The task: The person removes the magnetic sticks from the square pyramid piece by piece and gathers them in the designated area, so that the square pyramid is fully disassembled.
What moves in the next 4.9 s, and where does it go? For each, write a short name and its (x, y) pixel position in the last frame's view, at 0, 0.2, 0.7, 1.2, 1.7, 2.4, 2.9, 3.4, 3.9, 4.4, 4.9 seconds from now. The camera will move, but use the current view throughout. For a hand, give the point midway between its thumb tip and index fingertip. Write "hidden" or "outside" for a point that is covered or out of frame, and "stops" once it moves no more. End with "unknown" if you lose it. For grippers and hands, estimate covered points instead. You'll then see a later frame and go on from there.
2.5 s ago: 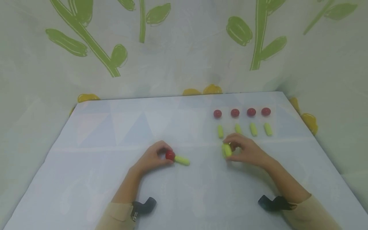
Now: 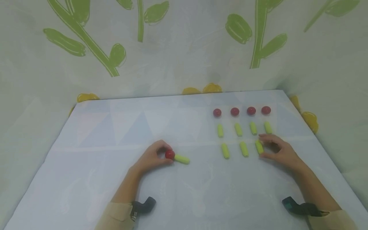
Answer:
yellow-green magnetic stick: (182, 159) (182, 159) (182, 159) (182, 159) (183, 162) (185, 162) (189, 165) (202, 160) (227, 150) (245, 146) (266, 144)
red magnetic ball: (170, 155) (170, 154) (171, 154) (172, 155) (172, 155) (172, 155) (172, 151) (173, 148) (174, 147) (186, 136) (196, 123)
left hand: (171, 157) (171, 158) (171, 157) (171, 158) (172, 157) (172, 157) (171, 153) (173, 150) (175, 149) (187, 137) (197, 121)
right hand: (259, 147) (256, 146) (229, 148) (195, 161) (181, 166) (182, 167) (185, 167) (198, 161) (225, 151) (242, 146) (264, 145)

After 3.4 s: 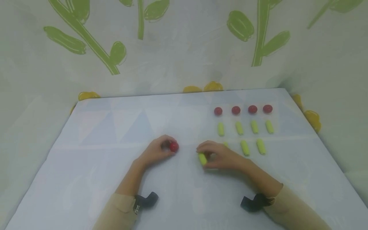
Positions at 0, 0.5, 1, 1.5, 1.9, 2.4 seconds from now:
yellow-green magnetic stick: (202, 159) (228, 149) (246, 145) (267, 143) (278, 145) (277, 146)
red magnetic ball: (174, 147) (175, 146) (187, 135) (197, 121) (201, 115) (201, 112)
left hand: (173, 149) (176, 147) (188, 136) (198, 120) (201, 113) (201, 110)
right hand: (199, 160) (226, 150) (244, 145) (265, 144) (275, 146) (275, 148)

